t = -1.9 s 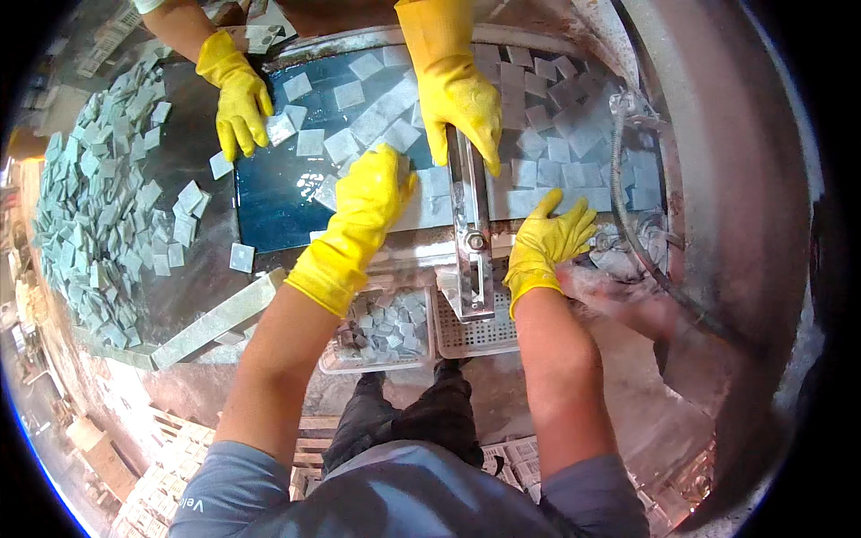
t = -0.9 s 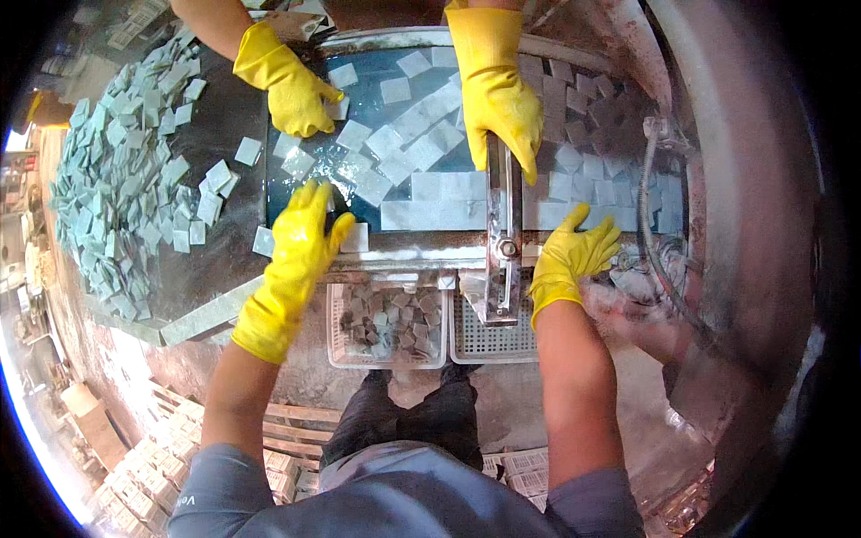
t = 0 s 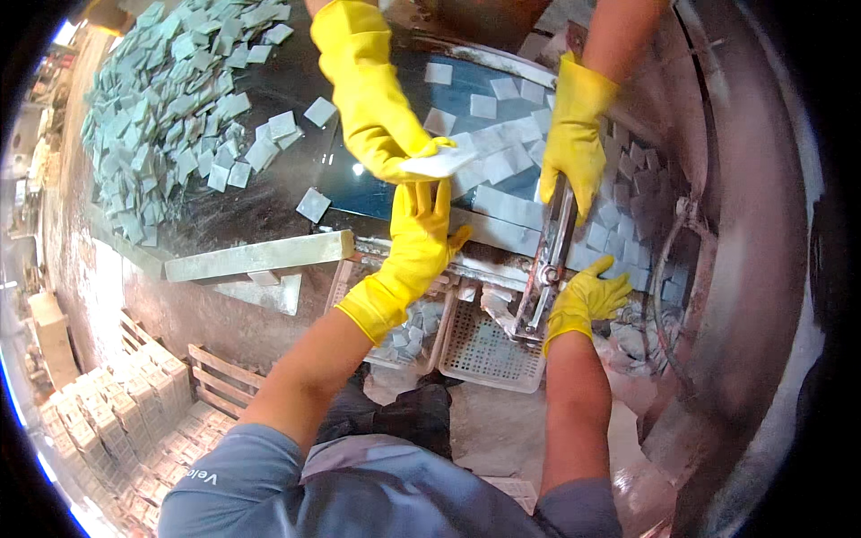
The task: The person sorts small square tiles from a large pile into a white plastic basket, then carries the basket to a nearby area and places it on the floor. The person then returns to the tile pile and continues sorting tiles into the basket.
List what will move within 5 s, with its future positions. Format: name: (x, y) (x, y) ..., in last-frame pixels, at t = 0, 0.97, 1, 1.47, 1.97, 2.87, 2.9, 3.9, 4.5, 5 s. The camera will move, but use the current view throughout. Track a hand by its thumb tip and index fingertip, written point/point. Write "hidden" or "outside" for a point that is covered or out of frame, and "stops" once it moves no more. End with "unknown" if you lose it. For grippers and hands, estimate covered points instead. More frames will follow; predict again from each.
pile of small square pale tiles: (172, 108) (172, 108) (172, 108) (172, 108) (172, 108) (172, 94) (164, 101) (159, 110) (159, 110) (152, 112)
left hand: (467, 225)/(444, 176) (369, 178)/(375, 163) (367, 173)/(373, 160) (368, 202)/(363, 174) (103, 180)/(104, 183) (206, 185)/(183, 144) (205, 191)/(185, 148) (92, 224)/(85, 201) (111, 149)/(107, 105) (124, 128)/(128, 80)
right hand: (608, 257)/(627, 274) (598, 276)/(611, 291) (598, 276)/(611, 291) (597, 273)/(619, 282) (604, 325)/(621, 336) (603, 288)/(618, 286) (603, 294)/(613, 289) (153, 175)/(181, 161) (159, 165)/(168, 159) (116, 171)/(121, 174)

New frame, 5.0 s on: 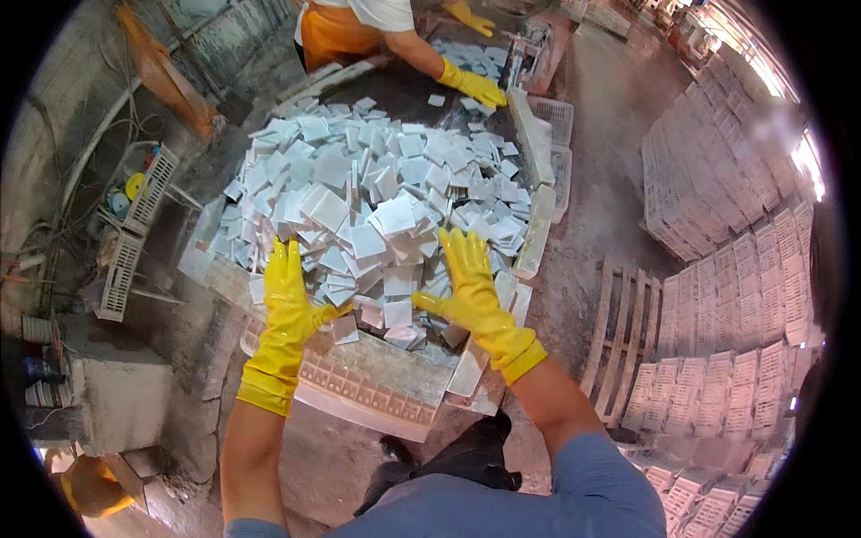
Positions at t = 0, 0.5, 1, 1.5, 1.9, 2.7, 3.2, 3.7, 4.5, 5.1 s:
pile of small square pale tiles: (374, 208) (382, 202) (396, 190) (379, 182) (396, 183) stops
left hand: (344, 306)/(292, 244) (356, 156)/(329, 115) (368, 150)/(364, 121) (397, 210)/(378, 186) (405, 201)/(383, 177) (552, 157)/(536, 140) (532, 150)/(510, 139) (536, 120)/(528, 118) (449, 96)/(425, 94) (493, 76)/(477, 67)
right hand: (419, 296)/(450, 231) (420, 217)/(445, 182) (425, 153)/(442, 131) (431, 212)/(430, 189) (614, 314)/(618, 295) (662, 263)/(661, 265) (633, 156)/(627, 152) (519, 47)/(510, 37) (506, 57)/(506, 51) (509, 58)/(507, 51)

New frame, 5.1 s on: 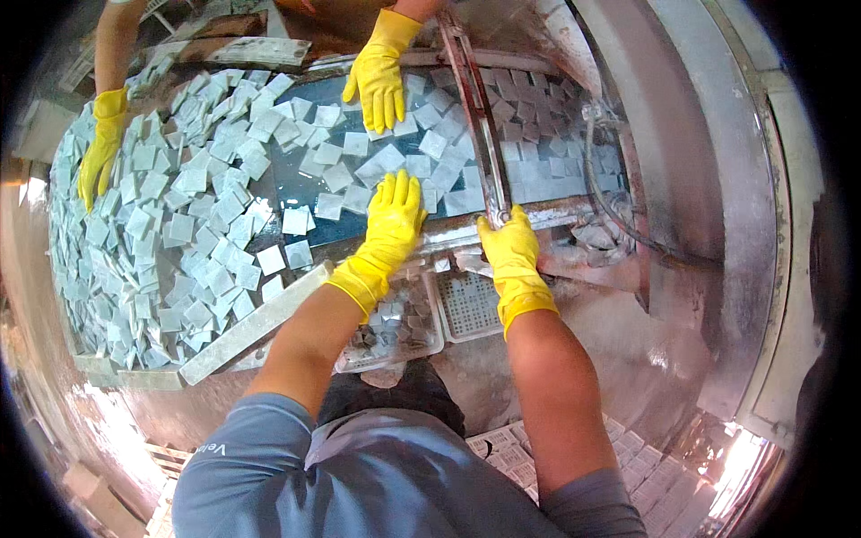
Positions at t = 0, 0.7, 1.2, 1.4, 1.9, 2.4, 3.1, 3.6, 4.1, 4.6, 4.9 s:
left hand: (423, 212)/(416, 178) (294, 187)/(276, 154) (385, 161)/(368, 136) (387, 172)/(388, 154) (354, 172)/(327, 141) (378, 204)/(351, 169) (284, 194)/(281, 182) (396, 150)/(391, 149) (443, 152)/(439, 139) (324, 207)/(313, 165) (345, 177)/(312, 147)
right hand: (484, 219)/(512, 207) (475, 218)/(500, 209) (477, 219)/(503, 209) (478, 217)/(508, 205) (475, 220)/(500, 211) (477, 217)/(503, 208) (474, 217)/(498, 209) (476, 218)/(500, 209) (469, 222)/(495, 210) (469, 221)/(492, 212) (472, 219)/(499, 207)

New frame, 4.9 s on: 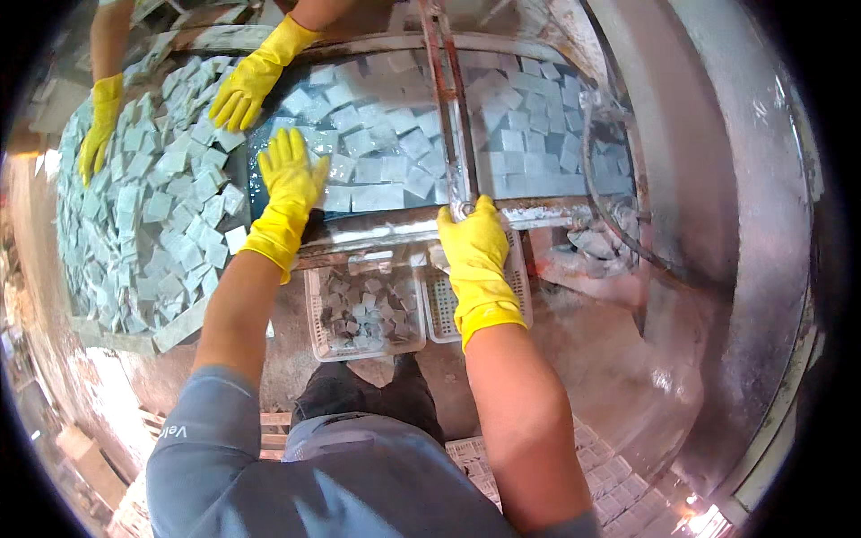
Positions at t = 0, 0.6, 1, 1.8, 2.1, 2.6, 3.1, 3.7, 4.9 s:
left hand: (324, 161)/(293, 130) (321, 170)/(315, 170) (328, 180)/(282, 159) (304, 146)/(302, 141) (264, 132)/(256, 116) (319, 169)/(296, 147) (284, 139)/(276, 120) (281, 180)/(272, 150) (321, 163)/(321, 155)

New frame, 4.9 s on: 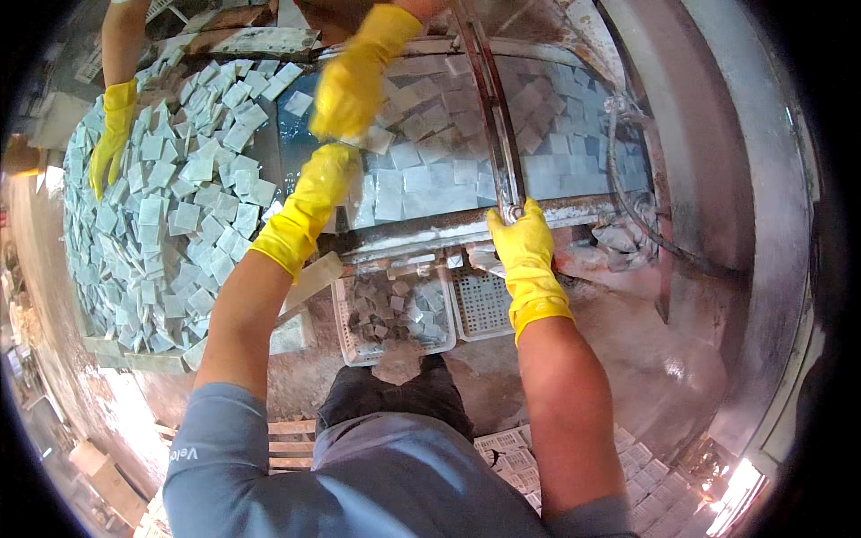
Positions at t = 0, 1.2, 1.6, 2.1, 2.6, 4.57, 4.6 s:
left hand: (354, 169)/(353, 160) (288, 207)/(288, 183) (358, 213)/(312, 174) (302, 257)/(280, 229) (394, 417)/(385, 396) (731, 258)/(728, 248) (731, 259)/(728, 248)
right hand: (494, 211)/(518, 205) (490, 214)/(517, 206) (495, 209)/(521, 202) (487, 206)/(513, 200) (492, 218)/(508, 194) (692, 339)/(688, 337) (704, 329)/(700, 326)

